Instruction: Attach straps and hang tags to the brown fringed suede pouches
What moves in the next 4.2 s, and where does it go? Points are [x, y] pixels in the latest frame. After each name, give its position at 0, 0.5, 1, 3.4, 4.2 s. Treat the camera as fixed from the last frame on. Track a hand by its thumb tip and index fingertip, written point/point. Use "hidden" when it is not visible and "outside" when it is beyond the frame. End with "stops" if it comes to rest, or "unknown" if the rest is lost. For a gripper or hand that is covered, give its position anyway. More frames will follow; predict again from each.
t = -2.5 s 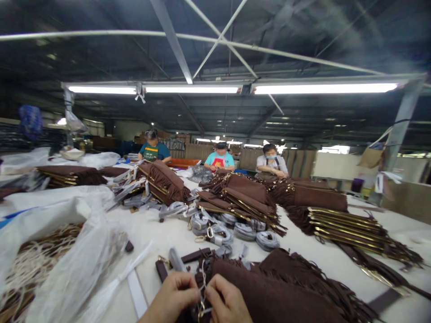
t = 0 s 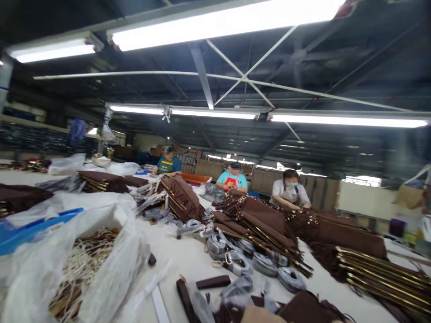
brown fringed suede pouch: hidden [195, 165] [184, 195] stops
brown fringed suede pouch: hidden hidden outside [260, 289] outside

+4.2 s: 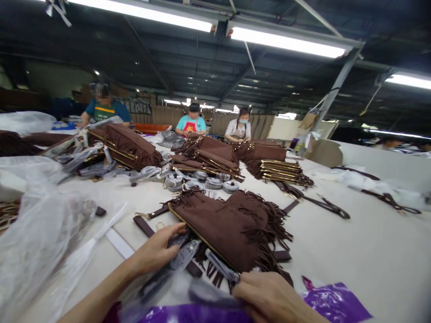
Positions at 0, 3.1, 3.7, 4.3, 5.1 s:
brown fringed suede pouch: [226, 230] [220, 214] stops
bundle of clear plastic tag fasteners: [91, 247] [107, 234] [100, 237] [98, 239] [105, 222]
left hand: [174, 249]/[188, 226] [119, 207]/[118, 212] [114, 198]/[110, 206] [106, 199]/[103, 206] [174, 221]/[183, 193]
right hand: [245, 301]/[234, 303] [172, 232]/[175, 233] [142, 213]/[142, 210] [137, 219]/[135, 227] [219, 221]/[218, 225]

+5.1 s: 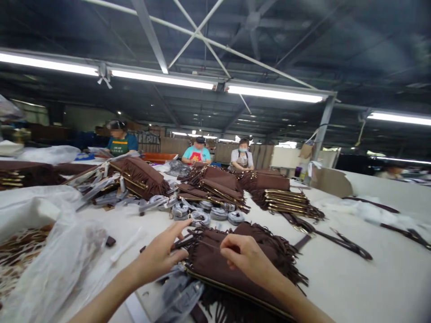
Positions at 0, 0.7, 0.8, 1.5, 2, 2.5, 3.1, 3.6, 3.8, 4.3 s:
left hand: [183, 252]/[192, 223] [226, 271]/[219, 289] [227, 277]/[224, 293] [216, 267]/[220, 274] [222, 237]/[220, 247] [253, 275]/[263, 285] [264, 277]/[276, 271] [269, 281]/[277, 264] [278, 277]/[278, 263] [266, 272]/[275, 264]
right hand: [225, 253]/[224, 258] [233, 276]/[232, 284] [235, 276]/[234, 288] [270, 322]/outside [263, 293]/[269, 302] [272, 256]/[280, 268] [278, 259]/[281, 263] [291, 278]/[296, 279] stops

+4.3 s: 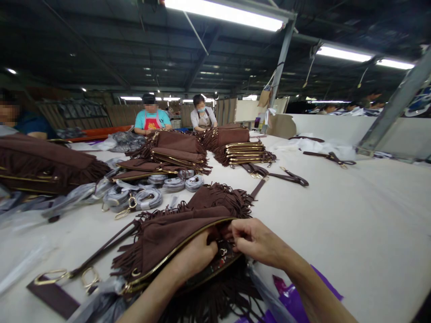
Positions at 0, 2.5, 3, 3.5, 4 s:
brown fringed suede pouch: [183, 240] hidden [184, 237] [192, 242] [190, 247]
coiled wrapped strap with gold clasps: [147, 198] [145, 205] [161, 184] [186, 205] [184, 209]
left hand: [216, 243]/[227, 229] [144, 215]/[151, 205] [146, 185]/[154, 181] [182, 196]/[183, 198] [166, 223]/[191, 213]

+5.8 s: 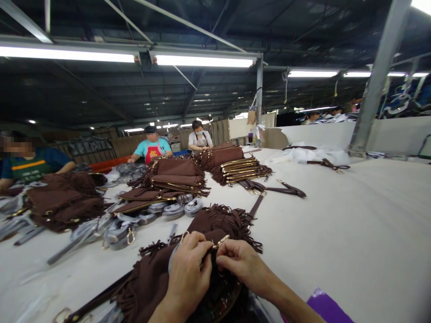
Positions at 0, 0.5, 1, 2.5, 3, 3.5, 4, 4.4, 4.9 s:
coiled wrapped strap with gold clasps: [182, 256] [181, 260] [185, 261] [179, 265] stops
thin clear plastic tag loop: [215, 249] [215, 246] [225, 253] [220, 249] [218, 250] stops
left hand: [207, 253]/[214, 254] [206, 242]/[208, 250] [225, 270]/[223, 280] [216, 252]/[217, 260] [218, 254]/[217, 254] [218, 257]/[217, 255] [217, 257]/[217, 258] [211, 250]/[210, 255] [210, 253]/[214, 258]
right hand: [220, 263]/[222, 268] [220, 246]/[222, 253] [225, 244]/[223, 251] [222, 238]/[222, 247] [218, 245]/[221, 257] [217, 250]/[222, 262] [219, 251]/[222, 264] [218, 256]/[222, 272] [218, 248]/[220, 260]

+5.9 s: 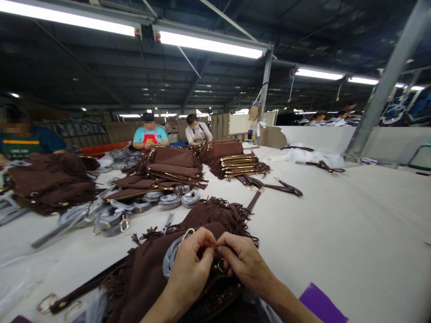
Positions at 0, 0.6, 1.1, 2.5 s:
brown fringed suede pouch: [181, 271] [181, 273] [186, 283] [190, 264]
coiled wrapped strap with gold clasps: [177, 256] [178, 257] [188, 259] [189, 275]
left hand: [209, 250]/[213, 254] [208, 252]/[214, 255] [181, 247]/[185, 243] [183, 255]/[189, 254]
right hand: [218, 247]/[217, 257] [220, 250]/[220, 263] [227, 229]/[221, 229] [209, 270]/[193, 259]

